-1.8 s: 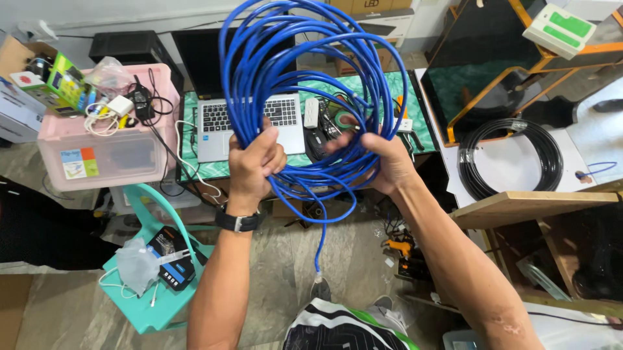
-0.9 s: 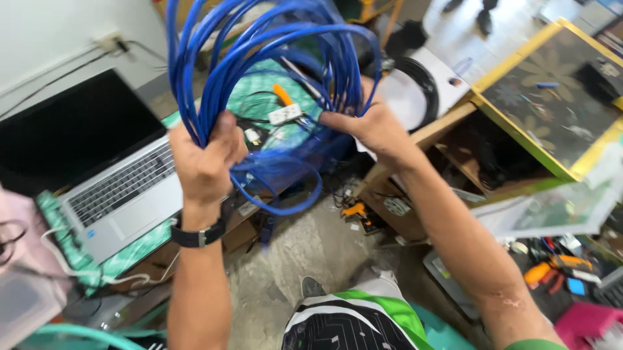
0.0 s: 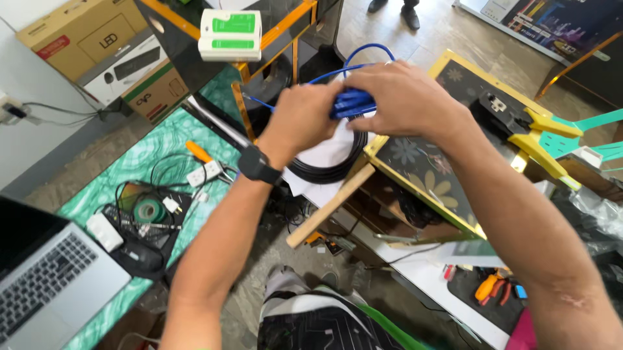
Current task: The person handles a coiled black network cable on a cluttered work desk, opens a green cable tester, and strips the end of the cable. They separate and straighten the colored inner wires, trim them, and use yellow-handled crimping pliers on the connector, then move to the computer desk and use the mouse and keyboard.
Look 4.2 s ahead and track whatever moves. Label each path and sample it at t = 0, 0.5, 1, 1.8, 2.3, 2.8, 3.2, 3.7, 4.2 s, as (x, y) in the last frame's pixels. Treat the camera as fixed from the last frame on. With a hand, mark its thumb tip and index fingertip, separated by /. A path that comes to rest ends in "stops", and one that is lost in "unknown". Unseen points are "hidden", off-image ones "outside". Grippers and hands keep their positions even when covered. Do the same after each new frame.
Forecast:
coiled blue network cable: (352, 97) (357, 61) (371, 59) (363, 79) (333, 100) (334, 108) stops
coiled black network cable: (326, 148) (326, 148) (315, 136) (319, 140) (304, 143) (319, 115) (399, 77) (451, 114) (428, 117)
left hand: (339, 117)/(343, 92) (307, 55)/(302, 30) (282, 101)/(284, 91) (267, 86)/(258, 84) (270, 66)/(256, 59) (307, 59)/(295, 44) (339, 64)/(354, 33) (417, 117)/(428, 107) (432, 130)/(446, 125)
right hand: (353, 129)/(350, 90) (317, 52)/(324, 48) (323, 32)/(326, 33) (325, 43)/(333, 43) (299, 52)/(316, 53) (265, 9)/(280, 21) outside (557, 83)/(548, 79) (547, 111)/(548, 105)

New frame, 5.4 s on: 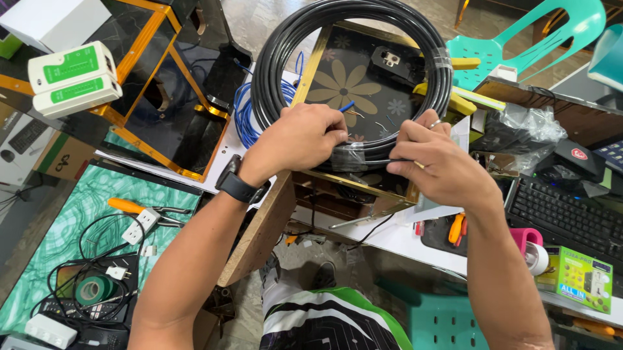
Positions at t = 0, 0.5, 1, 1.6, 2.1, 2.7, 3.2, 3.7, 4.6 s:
coiled black network cable: (352, 86) (337, 82) (335, 81) (323, 53) (318, 51) (330, 66) (327, 68) (323, 85) (325, 80)
strip of clear tape: (349, 157) (343, 155) (336, 150) (341, 95) (327, 101) (349, 121) (332, 130) (321, 157) (308, 171)
left hand: (344, 135)/(340, 135) (334, 126)/(332, 132) (333, 116)/(333, 110) (304, 134)/(297, 130) (319, 124)/(329, 119) (343, 121)/(357, 103) (316, 157)/(315, 167) (302, 163)/(294, 168) (290, 137)/(281, 157)
right hand: (390, 172)/(397, 166) (383, 171)/(388, 164) (358, 170)/(366, 160) (372, 97)/(379, 87) (352, 101)/(364, 94) (383, 114)/(387, 108) (369, 116)/(366, 105) (351, 145)/(352, 136) (349, 135)/(358, 126)

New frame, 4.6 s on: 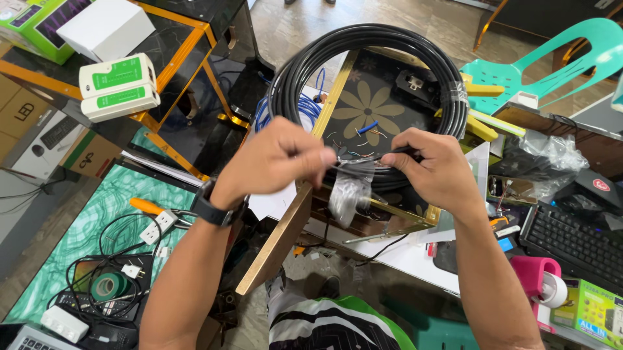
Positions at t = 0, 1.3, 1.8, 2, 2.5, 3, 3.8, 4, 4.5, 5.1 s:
coiled black network cable: (368, 107) (369, 112) (368, 117) (369, 116) (366, 129) (366, 129) (362, 131) (358, 129) stops
strip of clear tape: (349, 192) (376, 152) (366, 184) (358, 180) (360, 192) (356, 234) (353, 207) (352, 203) (373, 181) (358, 199)
left hand: (334, 160)/(323, 177) (365, 142)/(366, 129) (360, 184)/(387, 142) (340, 191)/(373, 144) (320, 176)/(340, 155) (338, 204)/(338, 194) (332, 216)/(345, 180) (335, 208)/(342, 171) (352, 208)/(346, 174) (332, 215)/(335, 185)
right hand: (384, 158)/(393, 150) (398, 170)/(404, 164) (387, 172)/(395, 160) (376, 168)/(387, 145) (369, 211)/(375, 199) (369, 228)/(367, 221) (357, 218)/(354, 179) (359, 214)/(356, 175) (379, 187)/(385, 145) (361, 184)/(362, 155)

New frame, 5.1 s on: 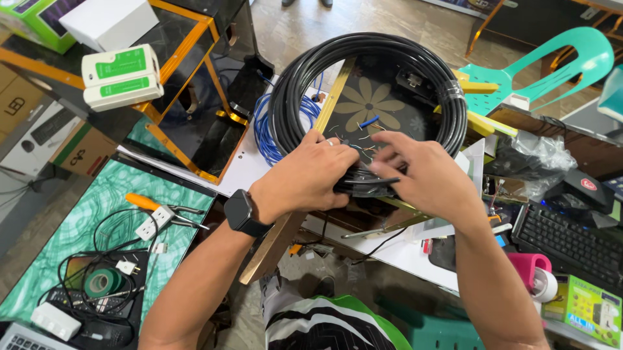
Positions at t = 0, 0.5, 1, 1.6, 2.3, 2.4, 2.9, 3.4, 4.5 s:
coiled black network cable: (368, 115) (368, 109) (377, 106) (381, 92) (379, 78) (381, 83) (385, 90) (384, 91) (322, 69)
yellow-handled crimping pliers: (438, 91) (438, 91) (438, 91) (438, 91) (438, 91) (438, 91) (461, 94) (521, 49) (361, 89)
strip of clear tape: (368, 183) (370, 179) (367, 178) (377, 164) (376, 149) (378, 151) (377, 162) (384, 162) (327, 139)
left hand: (342, 199)/(346, 169) (354, 194)/(354, 167) (366, 137)/(358, 120) (392, 132)/(386, 122) (387, 111)/(382, 104) (389, 112)/(387, 103) (389, 117)/(383, 115) (390, 120)/(396, 104) (321, 64)/(327, 50)
right hand: (373, 167)/(372, 140) (372, 159)/(367, 153) (364, 168)/(372, 154) (424, 124)/(430, 95) (468, 87)/(475, 53) (469, 92)/(474, 46) (476, 123)/(491, 68) (550, 72)/(522, 44) (343, 120)/(341, 73)

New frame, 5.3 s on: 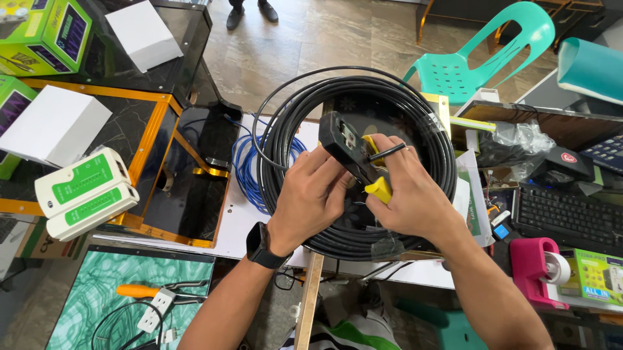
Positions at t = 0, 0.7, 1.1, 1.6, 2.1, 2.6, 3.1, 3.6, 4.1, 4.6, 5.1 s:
coiled black network cable: (358, 167) (356, 164) (354, 162) (353, 162) (352, 162) (348, 161) (334, 165) (326, 187) (331, 175) (343, 171) (353, 172)
yellow-handled crimping pliers: (360, 163) (355, 160) (353, 159) (352, 161) (353, 167) (358, 173) (333, 219) (294, 279) (332, 222) (359, 156) (362, 174)
strip of clear tape: (386, 247) (385, 243) (383, 243) (383, 243) (382, 243) (379, 241) (369, 249) (363, 262) (366, 257) (375, 246) (385, 251)
left hand: (348, 171)/(355, 158) (342, 163)/(345, 155) (342, 161)/(347, 153) (339, 168)/(344, 163) (333, 174)/(342, 168) (340, 181)/(338, 166) (325, 209)/(324, 188) (289, 251)/(290, 248) (311, 211)/(325, 198) (333, 192)/(337, 182) (353, 188)/(360, 180)
right hand: (372, 195)/(374, 135) (362, 194)/(369, 135) (363, 191)/(371, 133) (364, 190)/(372, 138) (368, 191)/(374, 144) (379, 190)/(380, 144) (357, 190)/(360, 151) (320, 208)/(309, 208) (365, 230)/(336, 153) (376, 187)/(374, 131) (405, 187)/(382, 147)

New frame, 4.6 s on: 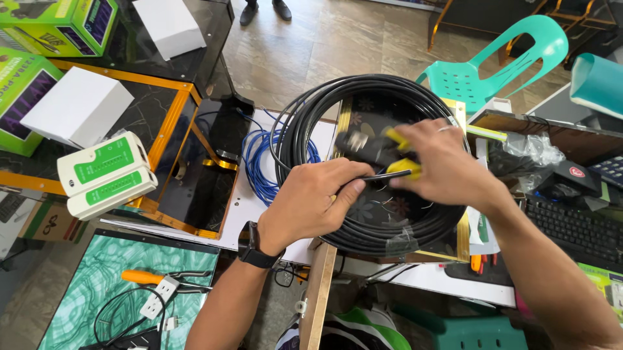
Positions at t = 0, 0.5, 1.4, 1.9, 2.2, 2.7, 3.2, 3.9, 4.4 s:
coiled black network cable: (372, 165) (379, 167) (390, 166) stops
yellow-handled crimping pliers: (382, 154) (389, 169) (395, 157) stops
strip of clear tape: (400, 239) (407, 245) (415, 243) (412, 243) (413, 241) stops
left hand: (361, 184)/(365, 176) (378, 183)/(386, 176) (376, 163)/(382, 157) (383, 171)/(386, 167) (406, 178)/(374, 179) (387, 180)/(389, 166) (405, 192)/(390, 189) (403, 185)/(380, 187) (406, 189)/(378, 189)
right hand: (395, 185)/(397, 130) (431, 184)/(407, 145) (408, 183)/(406, 175) (403, 140)/(387, 140) (407, 144)/(396, 147) (394, 181)/(396, 161) (392, 187)/(390, 196) (387, 187)/(417, 193) (385, 190)/(415, 194)

